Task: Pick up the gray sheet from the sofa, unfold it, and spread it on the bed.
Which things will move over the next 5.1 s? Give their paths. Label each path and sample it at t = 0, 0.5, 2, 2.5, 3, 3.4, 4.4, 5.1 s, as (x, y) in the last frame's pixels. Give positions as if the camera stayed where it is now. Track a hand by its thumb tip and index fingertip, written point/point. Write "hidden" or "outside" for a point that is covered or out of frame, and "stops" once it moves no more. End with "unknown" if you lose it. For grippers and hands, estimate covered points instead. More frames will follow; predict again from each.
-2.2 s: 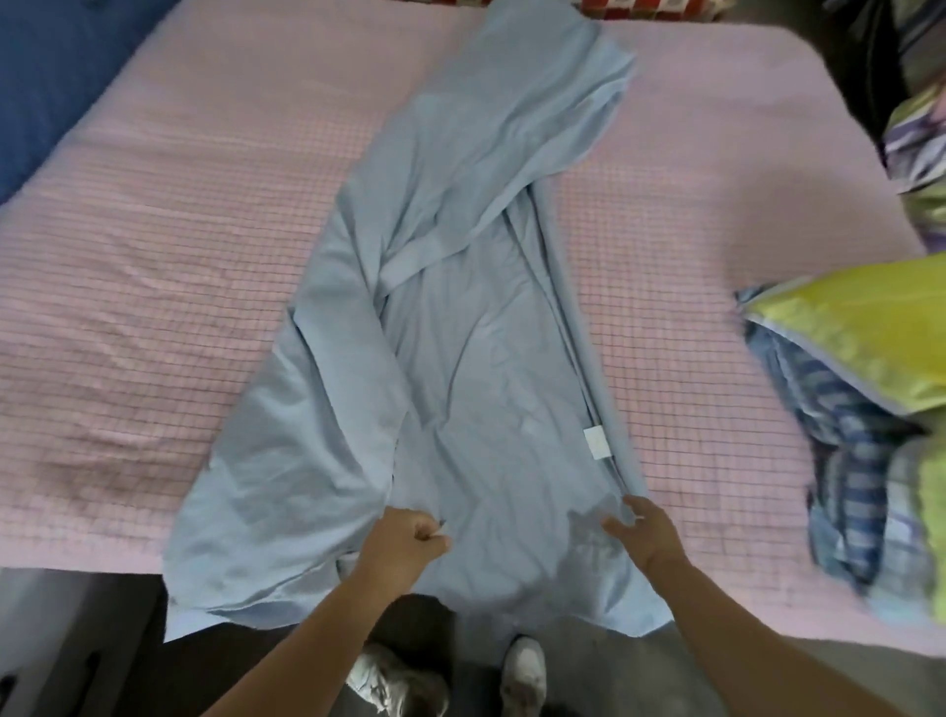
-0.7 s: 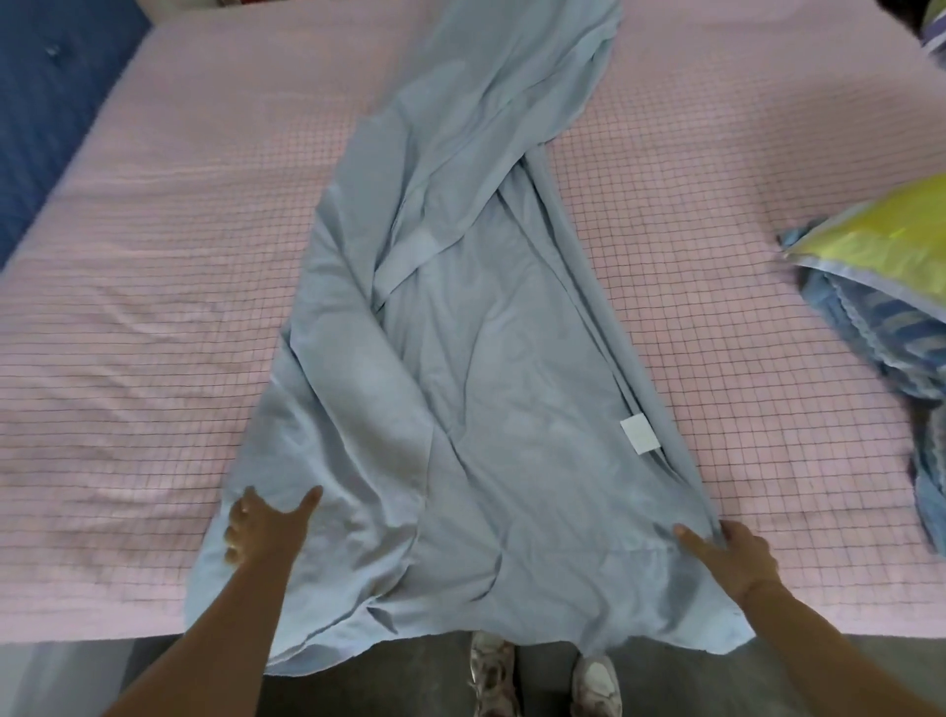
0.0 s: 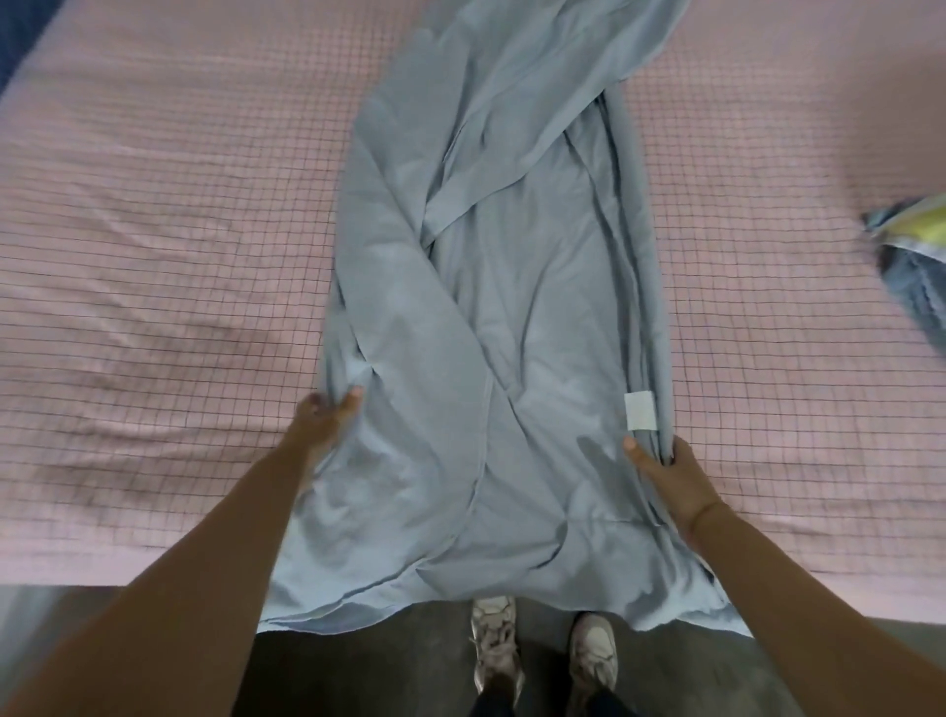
gray-blue bed sheet: (488, 333) (484, 306) (651, 227) outside hidden hidden hidden hidden
left hand: (363, 384)/(347, 410) (365, 412)/(266, 426) unknown
right hand: (618, 434)/(634, 435) (582, 425)/(576, 437) (683, 342)/(664, 342) unknown

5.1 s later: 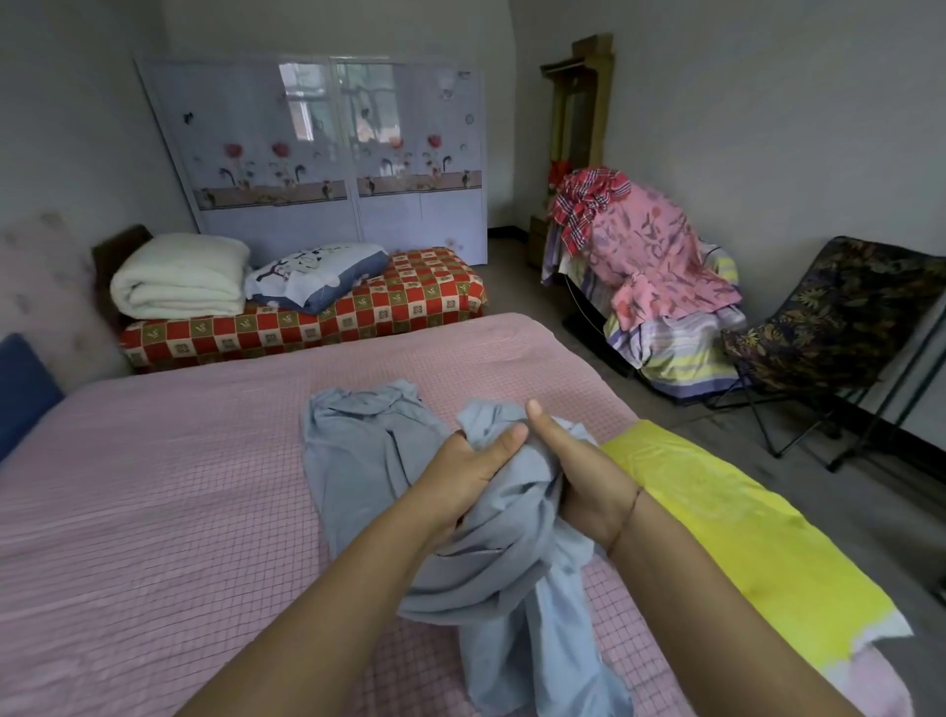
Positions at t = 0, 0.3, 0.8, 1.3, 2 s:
gray-blue bed sheet: (495, 532) (466, 402) (307, 174) (239, 38) (320, 264)
left hand: (529, 425)/(534, 431) (456, 297)/(466, 306) outside outside (293, 244)/(302, 232)
right hand: (519, 404)/(485, 435) (453, 241)/(447, 258) outside outside (351, 111)/(306, 143)

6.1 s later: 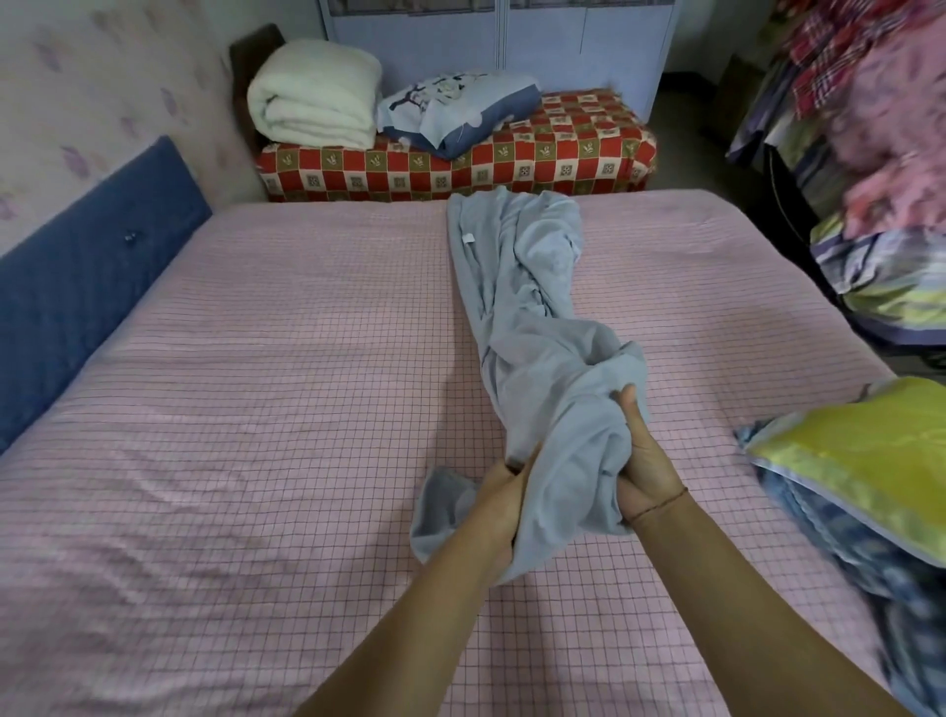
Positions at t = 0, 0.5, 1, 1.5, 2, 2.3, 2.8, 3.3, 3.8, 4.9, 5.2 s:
gray-blue bed sheet: (540, 362) (563, 404) (620, 492) (624, 561) (646, 597) (634, 625) (615, 670) (581, 708) outside outside (591, 657)
left hand: (529, 453)/(547, 471) (603, 503)/(566, 499) (665, 600)/(622, 589) (653, 680)/(643, 689) outside unknown

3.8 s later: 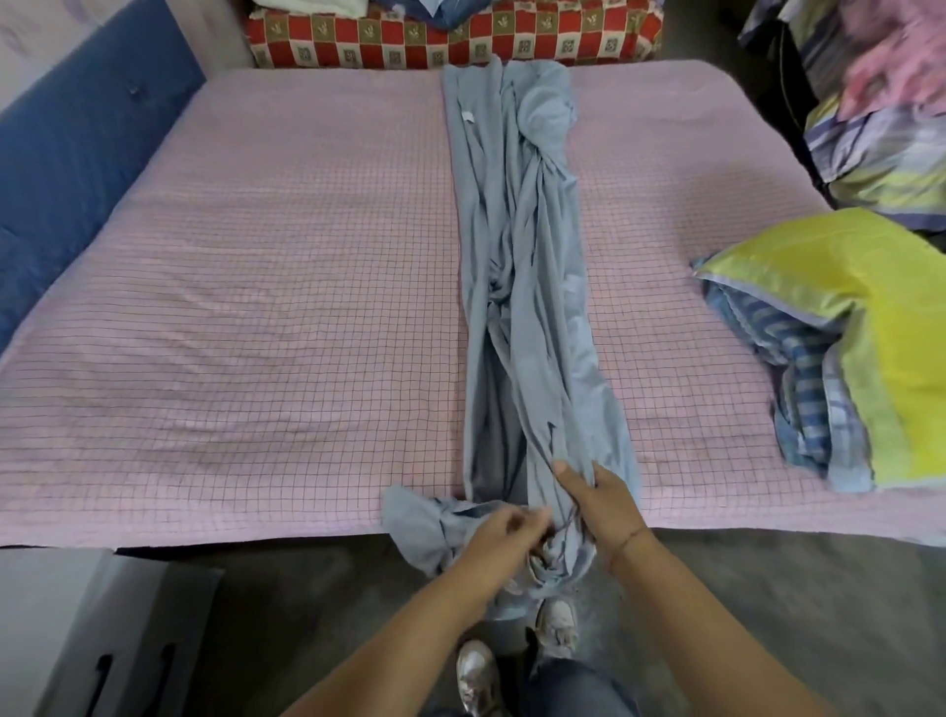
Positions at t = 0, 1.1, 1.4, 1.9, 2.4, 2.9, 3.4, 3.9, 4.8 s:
gray-blue bed sheet: (529, 355) (527, 318) (544, 336) (577, 333) (608, 331) (636, 329) (606, 342) (607, 330) (504, 309)
left hand: (551, 503)/(545, 526) (568, 366)/(581, 376) (552, 400)/(564, 413) unknown
right hand: (555, 460)/(545, 464) (595, 362)/(556, 398) (643, 375)/(630, 385) unknown

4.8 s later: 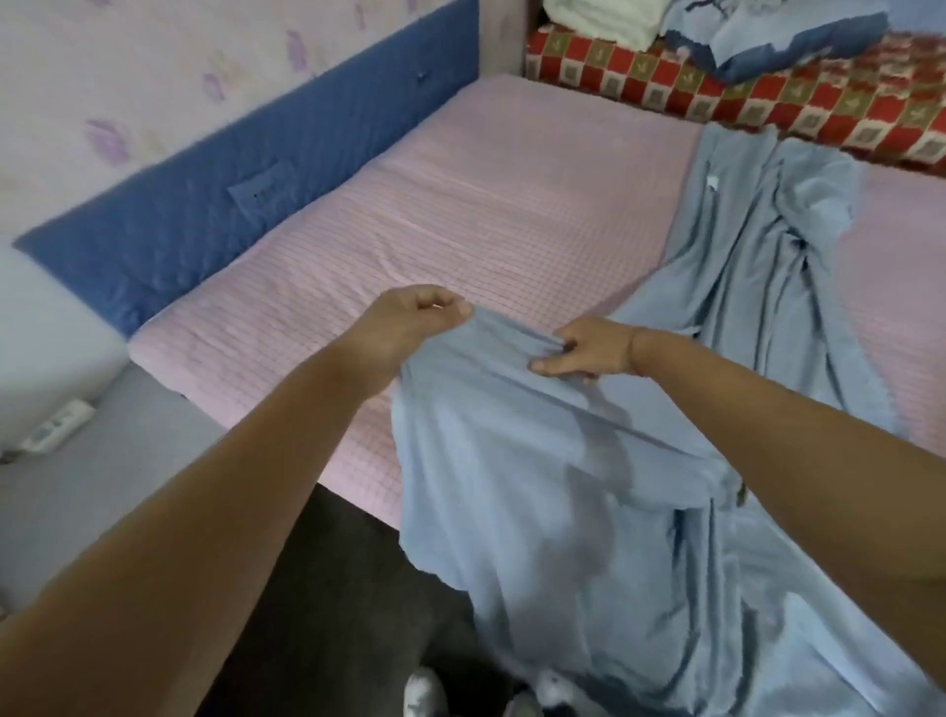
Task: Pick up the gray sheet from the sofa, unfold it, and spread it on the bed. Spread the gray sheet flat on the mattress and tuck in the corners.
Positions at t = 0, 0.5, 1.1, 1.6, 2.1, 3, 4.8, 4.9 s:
gray-blue bed sheet: (695, 458) (490, 371) (340, 263) (317, 279) (279, 272) (284, 303) hidden hidden
left hand: (474, 314)/(471, 318) (268, 324)/(275, 345) (162, 271)/(151, 287) (180, 333)/(176, 343) (135, 313)/(128, 333) (155, 339)/(148, 343) unknown
right hand: (530, 364)/(561, 373) (459, 207)/(472, 205) (362, 120)/(387, 128) unknown

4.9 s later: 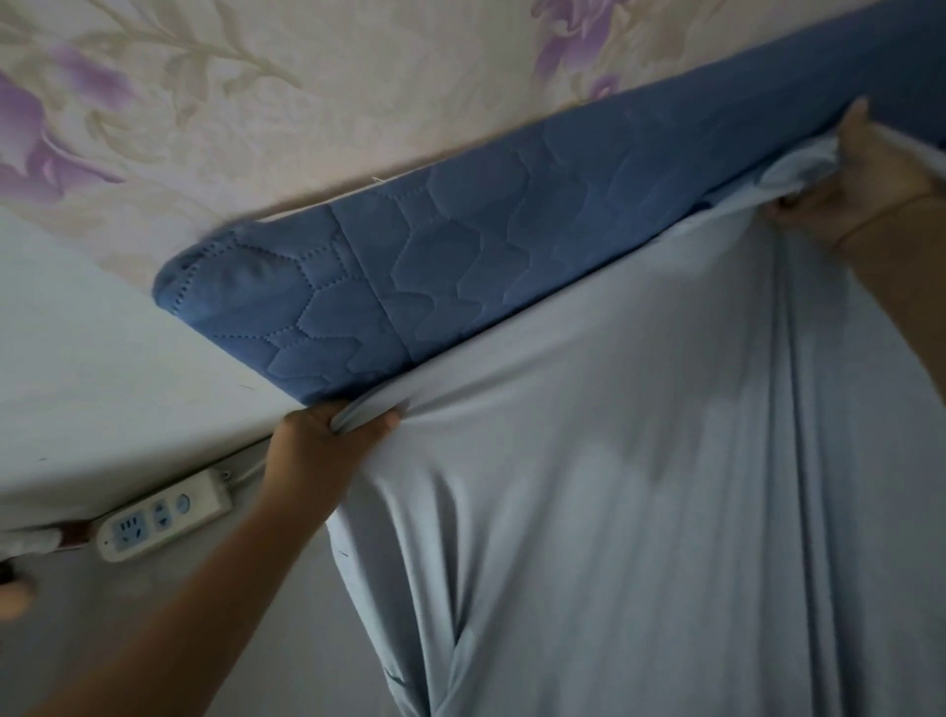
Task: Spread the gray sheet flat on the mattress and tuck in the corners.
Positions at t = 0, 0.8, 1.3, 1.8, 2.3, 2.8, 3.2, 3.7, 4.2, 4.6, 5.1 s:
gray-blue bed sheet: hidden hidden hidden hidden (630, 511) (638, 515) (722, 511) (875, 618) outside stops

